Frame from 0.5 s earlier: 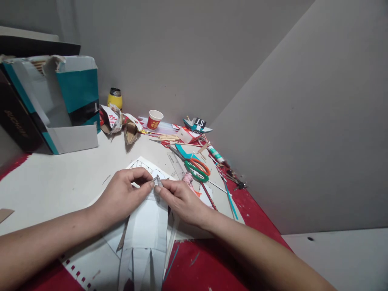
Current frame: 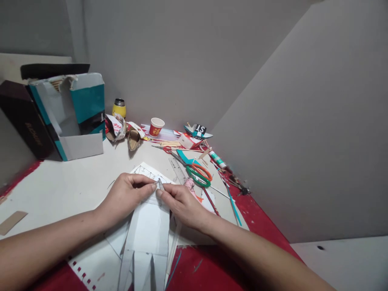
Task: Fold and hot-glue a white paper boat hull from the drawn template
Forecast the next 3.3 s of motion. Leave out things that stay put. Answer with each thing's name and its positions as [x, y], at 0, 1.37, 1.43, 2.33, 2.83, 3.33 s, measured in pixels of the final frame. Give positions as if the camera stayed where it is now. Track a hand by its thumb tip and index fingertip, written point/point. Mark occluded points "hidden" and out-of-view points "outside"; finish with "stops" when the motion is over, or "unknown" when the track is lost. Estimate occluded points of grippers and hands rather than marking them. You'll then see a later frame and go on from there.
white paper boat hull: [148, 234] [155, 216] [154, 217] [146, 211] [160, 179] [160, 182]
pink hot glue gun: [191, 188] hidden hidden [192, 196] [241, 205] [251, 233]
left hand: [157, 187]/[159, 189] [160, 178]/[163, 172] [159, 179]/[163, 173] [152, 175]/[156, 174] [142, 202]/[173, 190] [149, 208]/[174, 195]
right hand: [156, 191]/[163, 203] [161, 175]/[162, 187] [159, 176]/[159, 188] [199, 204]/[195, 186] [246, 212]/[216, 218] [226, 239]/[209, 226]

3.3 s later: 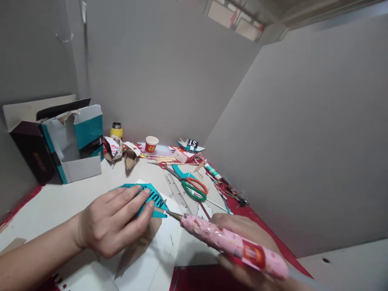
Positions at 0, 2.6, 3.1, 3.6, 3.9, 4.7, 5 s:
white paper boat hull: [149, 200] [140, 204] [144, 244] [151, 248] [152, 252] [151, 243] [151, 241]
pink hot glue gun: [233, 245] [205, 215] [184, 221] hidden hidden [181, 203] [181, 203]
left hand: [139, 225]/[161, 212] [137, 193]/[148, 187] [156, 205]/[152, 205] [158, 208]/[157, 212] [154, 206]/[156, 209] [153, 209]/[155, 216] [151, 209]/[153, 218]
right hand: [209, 252]/[198, 241] [202, 220]/[202, 221] [189, 214]/[184, 210] [162, 208]/[166, 216] [162, 213]/[164, 220] [158, 214]/[162, 223] [157, 214]/[158, 223]

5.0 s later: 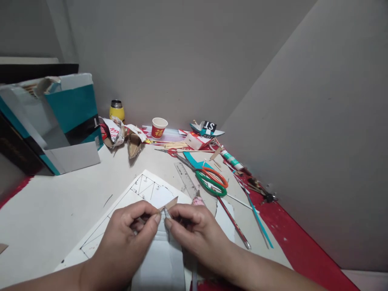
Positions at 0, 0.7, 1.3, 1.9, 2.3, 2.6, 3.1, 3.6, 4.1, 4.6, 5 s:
white paper boat hull: [160, 263] [161, 270] [160, 278] [157, 267] [161, 257] [172, 192] [164, 191] [155, 222] [161, 252] [159, 256] [170, 256]
left hand: [160, 216]/[163, 227] [163, 219]/[164, 227] [166, 223]/[167, 229] [160, 209]/[159, 216] [157, 192]/[161, 189] [158, 191]/[158, 186] [156, 191]/[158, 191] [148, 202]/[151, 195] [164, 210]/[155, 216] [162, 209]/[156, 201] [161, 205]/[158, 186]
right hand: [168, 222]/[169, 235] [169, 221]/[164, 232] [168, 223]/[177, 245] [165, 227]/[165, 241] unknown

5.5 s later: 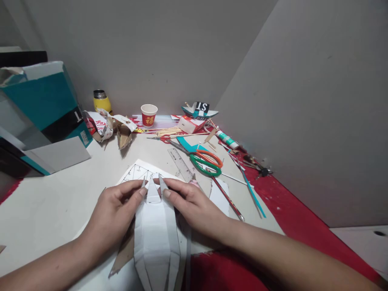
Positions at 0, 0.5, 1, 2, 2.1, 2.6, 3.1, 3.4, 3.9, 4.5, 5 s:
white paper boat hull: [156, 234] [154, 240] [160, 243] [158, 252] [158, 252] [155, 250] [155, 254] [162, 256] [162, 245] [154, 246] [158, 234]
left hand: [148, 191]/[152, 188] [150, 193]/[158, 189] [154, 197]/[159, 189] [156, 205]/[162, 204] [155, 204]/[163, 202] [154, 203]/[164, 197] [157, 204]/[163, 200] [159, 203]/[158, 203] [162, 206]/[162, 191] [157, 199]/[164, 193] [156, 194]/[160, 187]
right hand: [162, 190]/[147, 186] [160, 194]/[146, 192] [162, 196]/[147, 184] [160, 205]/[150, 204] [160, 204]/[149, 201] [160, 203]/[147, 193] [161, 204]/[150, 193] [160, 201]/[151, 194] [167, 193]/[158, 184] [166, 196]/[156, 187] [169, 191]/[159, 181]

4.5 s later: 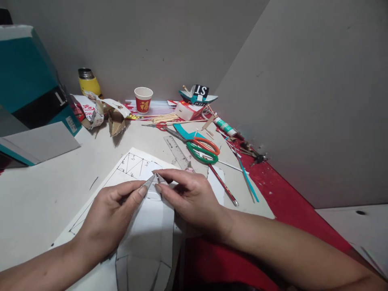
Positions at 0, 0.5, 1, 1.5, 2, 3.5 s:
white paper boat hull: [148, 236] [152, 224] [149, 224] [152, 230] [151, 236] [149, 242]
left hand: [151, 189]/[158, 181] [150, 183]/[154, 176] [148, 184]/[152, 187] [151, 189]/[161, 178] [151, 191]/[164, 181] [152, 194]/[163, 191]
right hand: [160, 185]/[150, 176] [164, 180]/[153, 169] [165, 179]/[155, 169] [164, 180]/[153, 170] [158, 185]/[148, 173] [156, 187]/[143, 191]

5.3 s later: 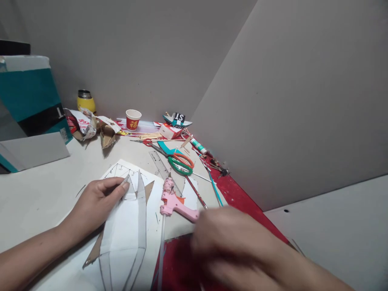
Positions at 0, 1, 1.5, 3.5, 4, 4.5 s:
pink hot glue gun: [172, 204] [201, 190] [174, 190] [173, 192] [174, 195] [179, 189]
left hand: [131, 186]/[129, 197] [130, 185]/[130, 199] [131, 186]/[137, 195] [132, 187]/[134, 202] stops

